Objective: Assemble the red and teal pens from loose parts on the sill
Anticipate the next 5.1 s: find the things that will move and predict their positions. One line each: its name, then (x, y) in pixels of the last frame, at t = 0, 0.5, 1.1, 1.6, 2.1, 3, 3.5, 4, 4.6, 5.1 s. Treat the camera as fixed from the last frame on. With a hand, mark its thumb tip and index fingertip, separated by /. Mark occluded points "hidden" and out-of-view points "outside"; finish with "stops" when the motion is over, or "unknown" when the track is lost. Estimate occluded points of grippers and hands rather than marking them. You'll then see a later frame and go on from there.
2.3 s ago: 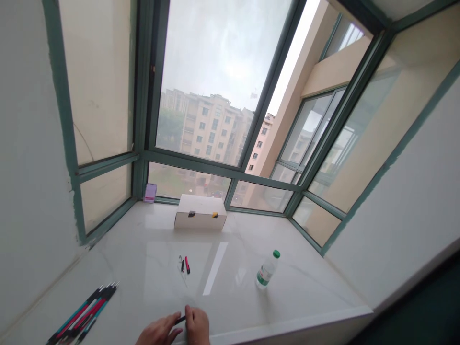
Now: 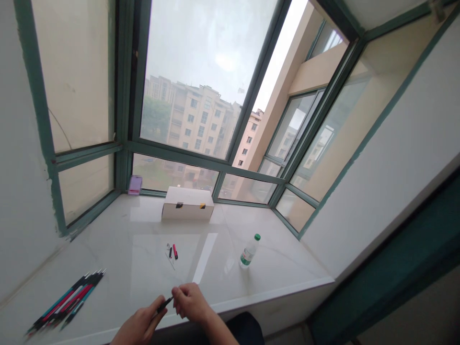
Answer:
black and white pen barrel: (164, 305) (163, 311) (165, 306) (122, 292) (129, 294) (143, 288) (154, 287) stops
left hand: (166, 310)/(169, 309) (164, 315)/(167, 310) (162, 307)/(160, 320) (130, 288)/(131, 292) (135, 292)/(135, 297) (139, 281)/(143, 279) (149, 285)/(147, 286) (146, 287)/(145, 283) (147, 287)/(145, 287) (147, 285)/(144, 288)
right hand: (174, 287)/(172, 308) (169, 298)/(174, 312) (170, 303)/(171, 303) (187, 296)/(186, 294) (184, 276)/(183, 274) (172, 283)/(168, 289) (174, 280)/(168, 286) (168, 284)/(164, 302) (171, 283)/(166, 296) (170, 283)/(168, 295)

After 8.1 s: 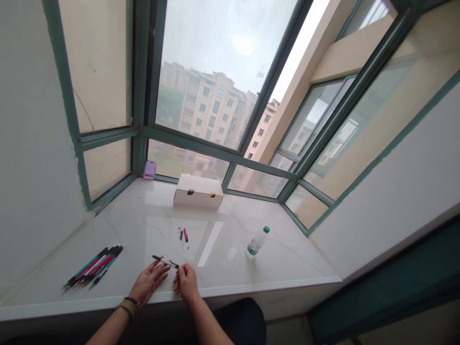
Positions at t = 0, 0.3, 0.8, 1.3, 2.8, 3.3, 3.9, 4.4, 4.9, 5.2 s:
black and white pen barrel: (165, 262) (164, 263) (160, 265) (160, 265) (165, 267) (179, 269) (182, 269) stops
left hand: (166, 266)/(164, 259) (167, 266)/(165, 261) (162, 265)/(161, 264) (163, 262)/(161, 264) (168, 263)/(169, 262) (179, 274)/(182, 274) (179, 274)/(179, 277) (179, 272)/(179, 279) (181, 266)/(177, 279) (181, 265)/(179, 273)
right hand: (179, 264)/(178, 273) (178, 265)/(178, 273) (177, 269)/(178, 275) (181, 256)/(181, 259) (179, 268)/(176, 273) (182, 263)/(181, 278) (193, 258)/(190, 270) (193, 257)/(190, 267) (193, 257)/(193, 267) (194, 259)/(195, 267)

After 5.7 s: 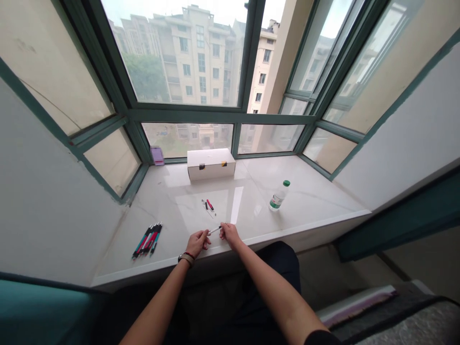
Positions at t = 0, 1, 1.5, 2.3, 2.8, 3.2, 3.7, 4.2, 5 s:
black pen grip section: (220, 227) (214, 230) (216, 227) (216, 230) (215, 230) (216, 231) (215, 231) (216, 229) (229, 221)
left hand: (209, 229)/(211, 236) (200, 226)/(200, 231) (202, 227)/(202, 231) (202, 227)/(202, 232) (201, 227)/(201, 231) (202, 227)/(202, 232) (202, 227)/(202, 231) stops
right hand: (221, 222)/(222, 231) (215, 228)/(215, 234) (217, 224)/(217, 231) (217, 226)/(219, 229) (215, 228)/(217, 230) (216, 227)/(217, 231) (214, 229)/(216, 229) (216, 228)/(218, 229) (225, 221)/(225, 222)

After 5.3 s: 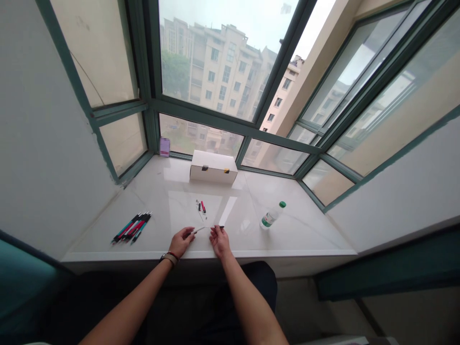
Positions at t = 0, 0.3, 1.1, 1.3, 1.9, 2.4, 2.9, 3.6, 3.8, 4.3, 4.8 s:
black and white pen barrel: (197, 231) (192, 226) (200, 232) (198, 231) (188, 224) (191, 225) (189, 226) (189, 226) (188, 226) (188, 224) (191, 229)
black pen grip section: (221, 227) (220, 227) (215, 227) (218, 226) (204, 222) stops
left hand: (196, 234)/(195, 229) (193, 231)/(191, 228) (199, 236)/(193, 236) (198, 235)/(193, 235) (189, 228)/(185, 229) (191, 229)/(187, 230) (190, 229)/(186, 231) (191, 229)/(186, 230) (191, 229)/(186, 231) (190, 227)/(186, 230) (192, 229)/(192, 233)
right hand: (217, 225)/(216, 227) (216, 226)/(215, 227) (211, 227)/(210, 228) (216, 225)/(214, 226) (198, 227)/(204, 229) (200, 216)/(200, 221) (203, 208)/(202, 211) (190, 223)/(192, 228) (191, 222)/(193, 225) (195, 214)/(194, 220) (190, 222)/(193, 227)

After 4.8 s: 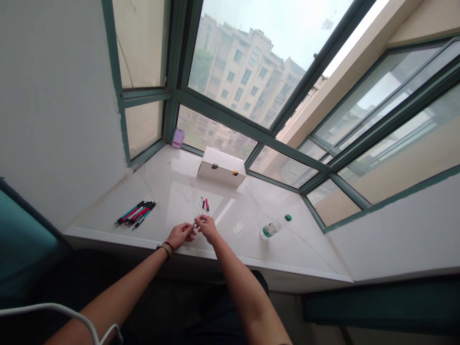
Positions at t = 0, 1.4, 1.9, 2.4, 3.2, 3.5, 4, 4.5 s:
black and white pen barrel: (195, 225) (193, 226) (194, 218) (171, 219) (171, 221) (172, 221) (178, 226) (202, 214)
thin pen ink refill: hidden hidden (199, 220) (200, 215) (210, 212) (209, 213) (209, 216) hidden
left hand: (196, 226)/(195, 229) (192, 225)/(192, 223) (195, 214)/(194, 213) (171, 214)/(170, 216) (175, 216)/(172, 219) (175, 216)/(171, 219) (179, 217)/(178, 219) (201, 208)/(199, 212)
right hand: (196, 218)/(197, 223) (196, 225)/(198, 224) (199, 226)/(195, 227) (201, 224)/(200, 222) (208, 204)/(207, 207) (209, 206)/(207, 209) (229, 231)/(231, 225) (230, 232)/(231, 226)

